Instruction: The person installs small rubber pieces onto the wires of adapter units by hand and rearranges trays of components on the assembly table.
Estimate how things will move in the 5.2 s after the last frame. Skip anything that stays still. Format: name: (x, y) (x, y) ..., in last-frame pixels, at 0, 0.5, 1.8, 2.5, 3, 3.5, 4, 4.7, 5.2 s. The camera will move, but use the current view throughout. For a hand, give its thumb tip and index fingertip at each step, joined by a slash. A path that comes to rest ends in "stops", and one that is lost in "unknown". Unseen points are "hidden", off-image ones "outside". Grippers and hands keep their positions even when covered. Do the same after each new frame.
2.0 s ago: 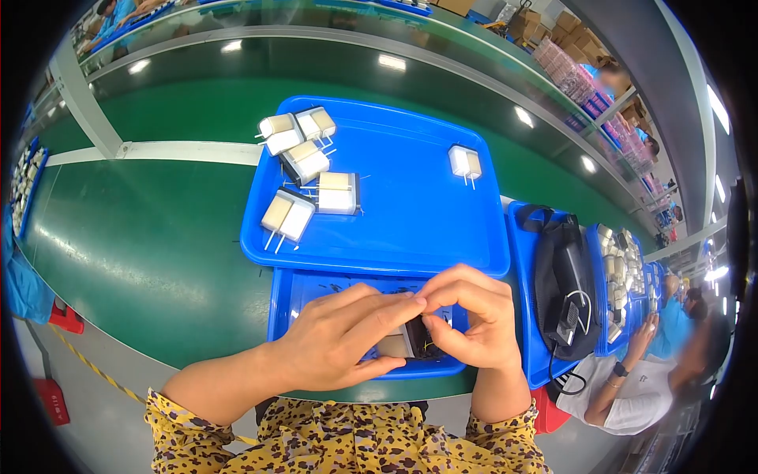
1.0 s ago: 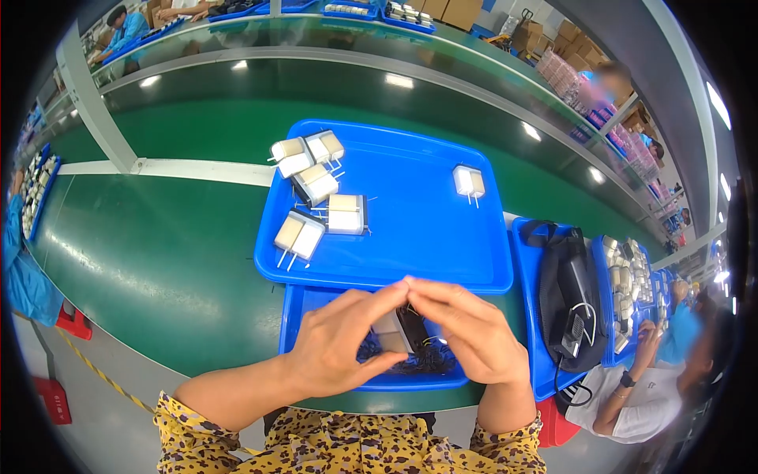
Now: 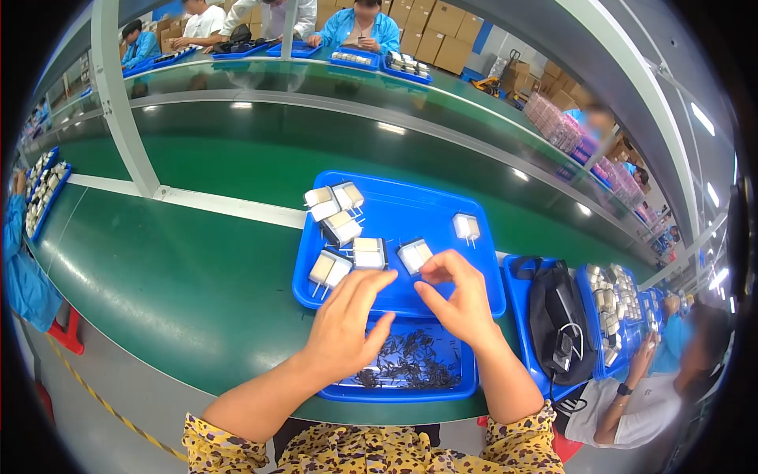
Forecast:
white adapter with black end: (416, 256) (434, 220) (443, 216) stops
white adapter with black end: (370, 254) (370, 254) (388, 304) (407, 327) (424, 351) (418, 343) (419, 346) (429, 365) (428, 366)
small black rubber piece: hidden hidden hidden hidden hidden (444, 342) (460, 335) (450, 339) (451, 339)
left hand: (392, 317)/(389, 268) (388, 327)/(390, 305) (391, 322)/(393, 279) (414, 350)/(411, 295) (428, 371)/(437, 314) (421, 364)/(424, 312) (425, 367)/(429, 315) (428, 387)/(441, 335) (426, 388)/(442, 338)
right hand: (417, 288)/(427, 271) (436, 232)/(433, 211) (437, 342)/(434, 324) (435, 338)/(437, 335) (478, 309)/(470, 312) (447, 338)/(457, 326) (462, 332)/(458, 327) (449, 340)/(460, 321) (450, 340)/(460, 320)

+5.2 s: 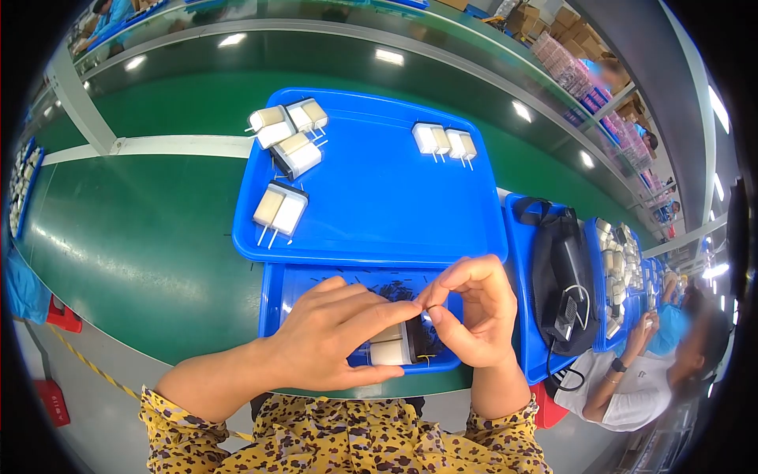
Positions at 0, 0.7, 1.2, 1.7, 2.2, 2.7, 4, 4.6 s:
white adapter with black end: (399, 340) (394, 330) (392, 327) (391, 332) (389, 314) (400, 301) (388, 308) (381, 294)
small black rubber piece: (431, 307) (414, 303) hidden hidden hidden hidden hidden hidden
left hand: (396, 368)/(418, 306) (390, 353)/(411, 287) (392, 351)/(410, 286) (392, 353)/(411, 285) (384, 336)/(398, 249) (384, 329)/(398, 286) (376, 325)/(392, 293) (386, 322)/(405, 260)
right hand: (430, 307)/(444, 283) (418, 306)/(420, 278) (422, 301)/(421, 300) (421, 305)/(417, 303) (448, 296)/(430, 279) (405, 318)/(418, 280) (426, 295)/(439, 276) (394, 321)/(397, 314)

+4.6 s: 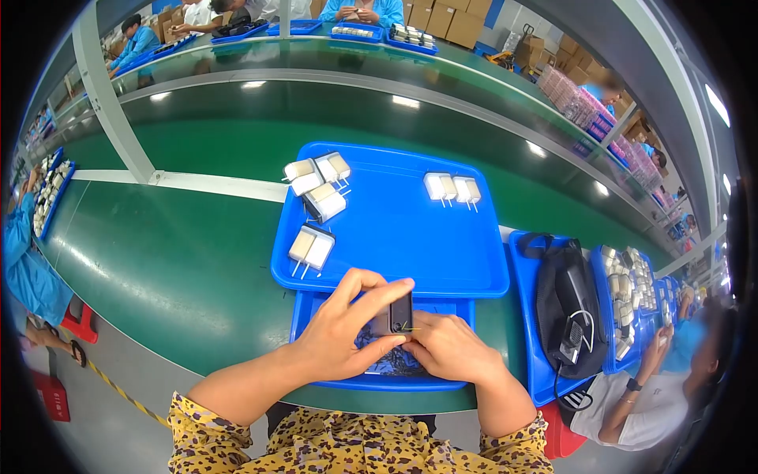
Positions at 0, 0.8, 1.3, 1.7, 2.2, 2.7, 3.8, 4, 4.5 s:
white adapter with black end: (393, 314) (403, 335) (379, 288) (378, 300) (385, 324) (368, 295) (369, 303) (369, 310) (390, 341)
left hand: (398, 338)/(412, 285) (406, 362)/(420, 305) (387, 319)/(378, 250) (383, 327)/(381, 264) (383, 350)/(395, 291) (373, 324)/(370, 259) (374, 328)/(373, 272) (372, 336)/(372, 272) (384, 365)/(402, 316)
right hand: (407, 343)/(409, 337) (426, 320)/(427, 315) (392, 348)/(392, 335) (393, 338)/(391, 327) (426, 316)/(432, 309) (402, 335)/(401, 327) (385, 337)/(385, 331) (417, 308)/(420, 302) (429, 308)/(438, 301)

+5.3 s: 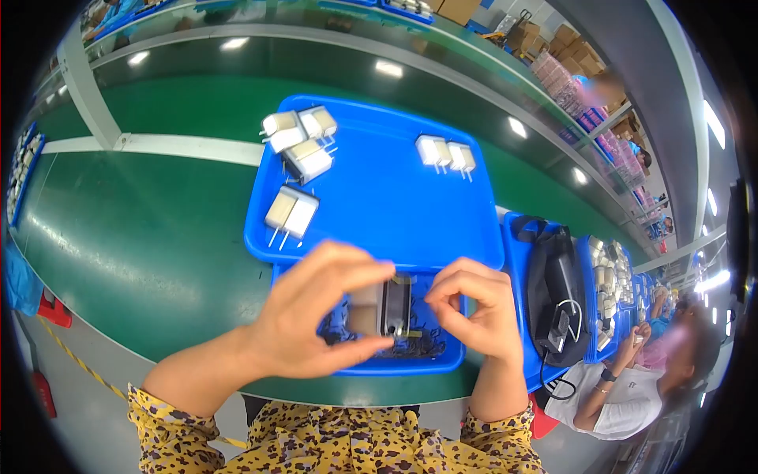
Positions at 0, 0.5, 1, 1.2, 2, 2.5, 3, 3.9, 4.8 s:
white adapter with black end: (381, 308) (376, 302) (382, 307) (386, 318) (386, 322) (386, 324) (382, 323) (396, 315) (385, 137)
small black rubber piece: hidden hidden (423, 304) (439, 301) (429, 300) (422, 299) (412, 299) hidden hidden
left hand: (384, 339)/(391, 268) (378, 330)/(390, 267) (380, 342)/(389, 277) (382, 349)/(397, 290) unknown
right hand: (437, 303)/(431, 301) (394, 337)/(400, 326) (427, 303)/(427, 298) (442, 297)/(442, 294) unknown

